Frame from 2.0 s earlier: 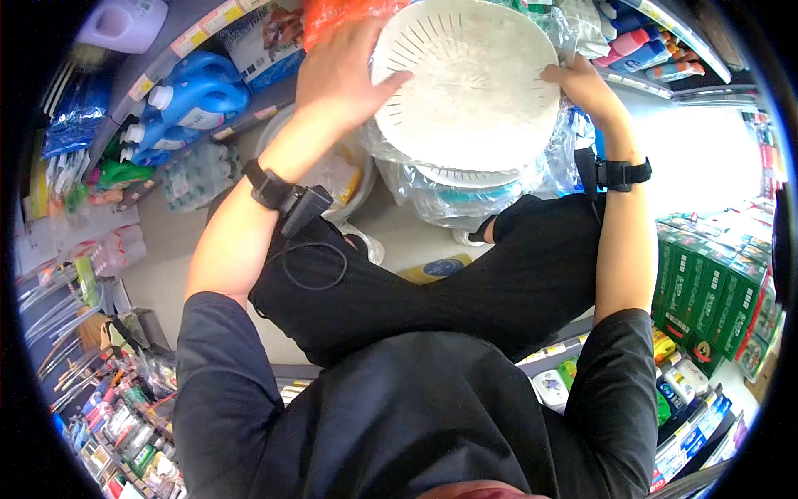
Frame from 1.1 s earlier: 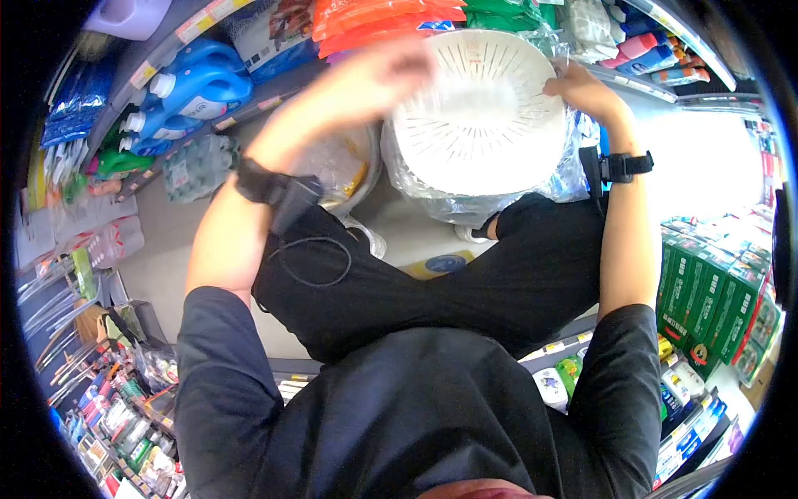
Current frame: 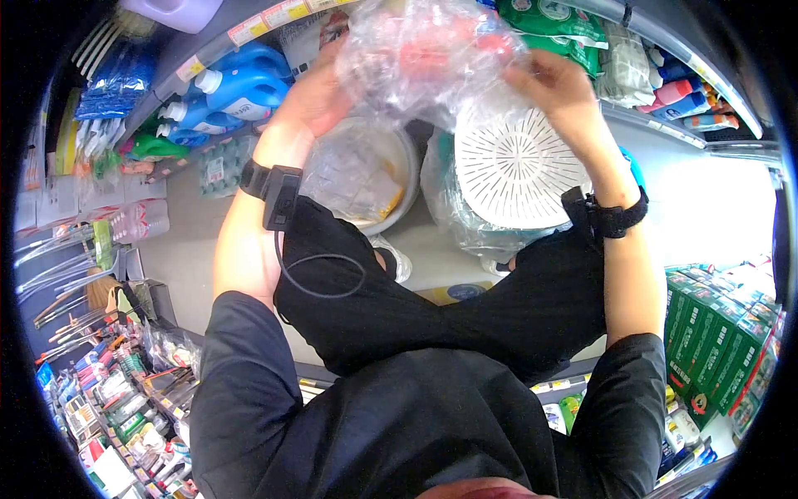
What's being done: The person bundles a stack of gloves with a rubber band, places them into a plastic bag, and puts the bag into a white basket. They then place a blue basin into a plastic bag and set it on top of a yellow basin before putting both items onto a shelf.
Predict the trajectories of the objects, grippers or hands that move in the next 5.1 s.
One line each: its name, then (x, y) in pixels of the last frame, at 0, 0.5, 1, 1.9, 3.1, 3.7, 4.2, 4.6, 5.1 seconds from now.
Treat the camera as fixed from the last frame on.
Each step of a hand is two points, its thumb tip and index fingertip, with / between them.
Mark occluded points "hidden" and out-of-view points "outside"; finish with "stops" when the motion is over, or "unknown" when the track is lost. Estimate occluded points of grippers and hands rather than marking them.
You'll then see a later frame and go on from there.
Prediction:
clear plastic bag: (430, 62) (445, 51) (444, 114) (455, 96) (479, 91) (475, 94) (479, 109) (438, 89) (454, 116)
left hand: (372, 50)/(392, 38) (345, 25)/(358, 18) (429, 78)/(442, 66) (392, 43)/(413, 35) (409, 76)/(445, 69) (417, 66)/(428, 58) (472, 129)/(465, 49) (405, 63)/(390, 32) (430, 96)/(421, 76)
right hand: (507, 73)/(511, 69) (573, 62)/(566, 52) (484, 115)/(495, 102) (526, 108)/(519, 69) (529, 69)/(508, 64) (510, 108)/(503, 67) (504, 109)/(509, 78) (502, 91)/(509, 88) (516, 93)/(516, 68)

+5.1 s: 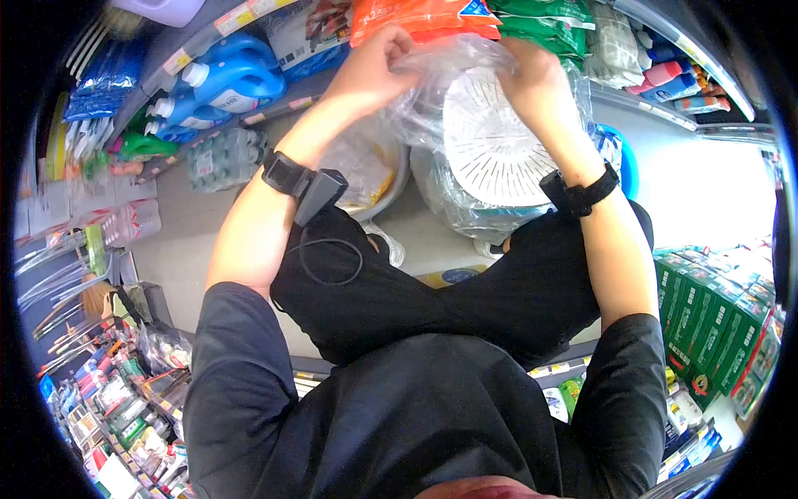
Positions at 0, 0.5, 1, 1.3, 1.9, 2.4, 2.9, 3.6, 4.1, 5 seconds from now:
white and pale green colander: (506, 140) (506, 140) (506, 140) (506, 140) (506, 140) (514, 135) (507, 100) (516, 78) (346, 1) (323, 27)
white and pale green colander: hidden hidden hidden hidden hidden hidden (529, 193) (529, 193) (529, 193) (518, 140)
clear plastic bag: (441, 90) (455, 93) (455, 108) (423, 97) (636, 118) (598, 186) stops
left hand: (417, 72)/(407, 53) (426, 74)/(430, 44) (408, 78)/(420, 59) (380, 54)/(396, 46) (448, 92)/(425, 94) (452, 111)/(436, 113) (421, 48)/(417, 56) (435, 48)/(450, 45) outside/(496, 17) (325, 18)/(367, 9)
right hand: (503, 68)/(503, 44) (497, 74)/(498, 54) (496, 85)/(492, 62) (466, 101)/(482, 60) (662, 129)/(656, 120) (618, 140)/(634, 130) (584, 105)/(583, 90) (623, 98)/(609, 98) (592, 123)/(611, 111) (564, 119)/(574, 116)

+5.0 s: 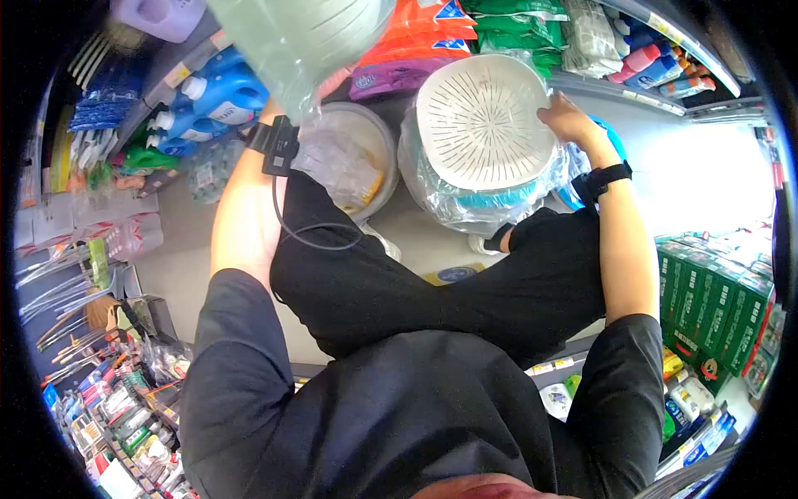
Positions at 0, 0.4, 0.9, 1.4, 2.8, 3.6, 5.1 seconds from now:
white and pale green colander: (305, 37) (364, 68) (450, 64) (490, 99) (494, 91) (462, 53) outside
white and pale green colander: (485, 122) (567, 108) (614, 99) (461, 76) (385, 75) (453, 13) outside
left hand: (307, 30)/(345, 20) (324, 24)/(349, 5) (384, 52)/(389, 48) (410, 83)/(409, 79) (452, 107)/(400, 50) (368, 15)/(397, 32) outside
right hand: (541, 107)/(552, 104) (640, 109)/(638, 108) (615, 114)/(603, 102) (570, 80)/(569, 76) (557, 62)/(558, 51) (576, 52)/(548, 55) outside

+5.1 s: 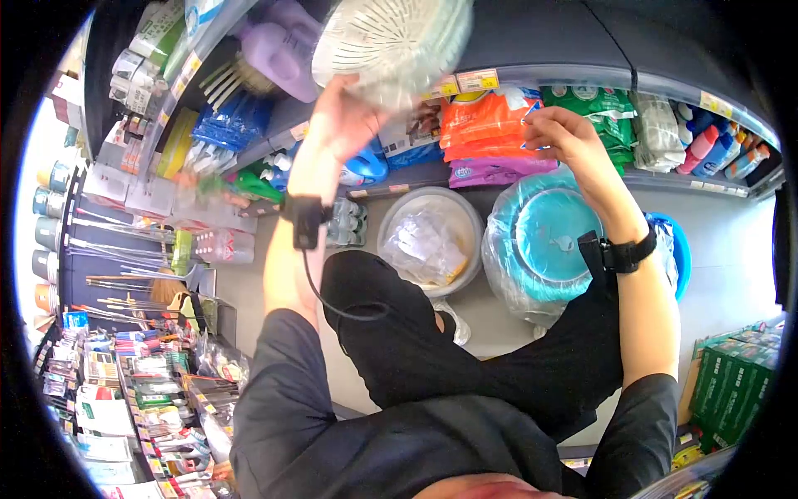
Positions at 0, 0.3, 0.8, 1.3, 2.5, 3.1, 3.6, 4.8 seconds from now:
white and pale green colander: (397, 52) (376, 30) (370, 32) (357, 73) stops
white and pale green colander: (382, 35) (367, 18) (362, 21) hidden hidden hidden hidden hidden
teal basin in plastic wrap: (554, 237) (554, 237) (554, 237) (554, 237) (544, 229) (692, 172) (565, 169) (551, 155)
left hand: (355, 75)/(386, 68) (350, 41)/(377, 46) (353, 38)/(371, 46) (509, 214)/(507, 213) (511, 235)/(497, 247) (465, 137)/(476, 152) (425, 104)/(494, 111) (419, 119)/(427, 113)
right hand: (540, 118)/(529, 120) (562, 125)/(549, 130) (572, 131)/(560, 135) (600, 181)/(609, 182) (592, 214)/(596, 207) (713, 186)/(706, 181) (658, 152)/(657, 138) (663, 146)/(662, 135)

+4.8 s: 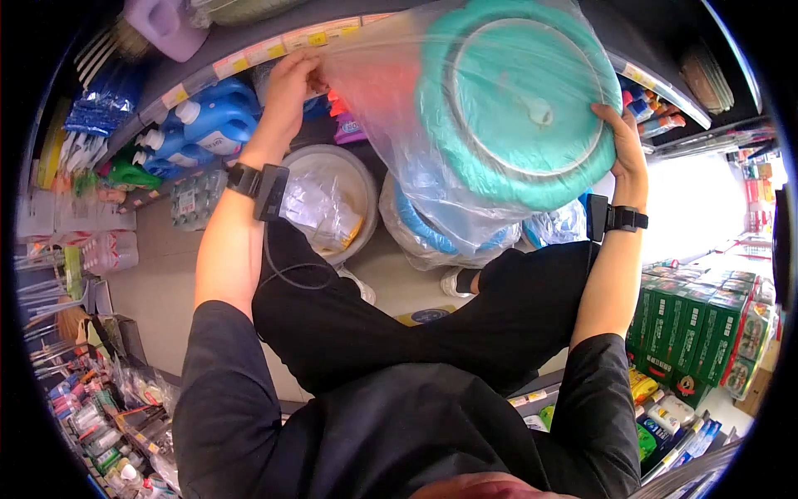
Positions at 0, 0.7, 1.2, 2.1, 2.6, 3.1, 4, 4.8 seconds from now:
teal basin in plastic wrap: (519, 102) (484, 79) (481, 81) (504, 105) (542, 127) (506, 4) outside outside
left hand: (314, 64)/(324, 58) (400, 79)/(372, 35) (372, 76)/(401, 71) (402, 112)/(431, 103) (421, 127)/(448, 123) (441, 30)/(459, 29) outside (496, 14)/outside
right hand: (597, 106)/(593, 95) (575, 91)/(571, 77) (629, 82)/(585, 67) (527, 150)/(527, 129) (599, 117)/(577, 104) (513, 118)/(496, 123) (513, 163)/(507, 151) (505, 167)/(501, 154)

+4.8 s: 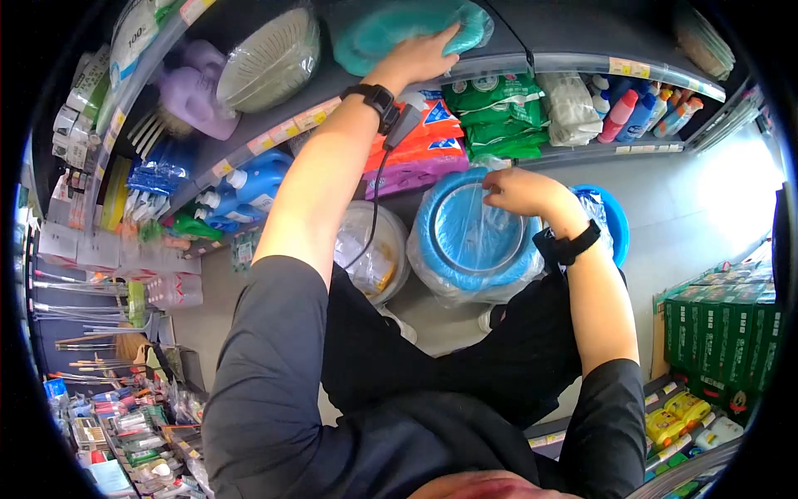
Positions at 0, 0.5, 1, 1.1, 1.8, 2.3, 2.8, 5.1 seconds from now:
teal basin in plastic wrap: (409, 35) hidden hidden hidden hidden (366, 25) (366, 25) hidden
blue basin in plastic wrap: (478, 230) (478, 230) (472, 228) (473, 229) (473, 189) (456, 121) (417, 4) hidden
left hand: (455, 59)/(453, 26) (432, 205)/(422, 201) (427, 229)/(415, 232) (426, 229)/(417, 235) (404, 200)/(417, 198) (357, 160)/(381, 142) (357, 23)/(361, 24) (413, 33)/(407, 26)
right hand: (487, 203)/(487, 191) (528, 206)/(540, 206) (517, 224)/(530, 222) (517, 227)/(533, 222) (522, 165)/(523, 148) (602, 83)/(555, 80) (547, 91)/(531, 102) (511, 158)/(515, 165)

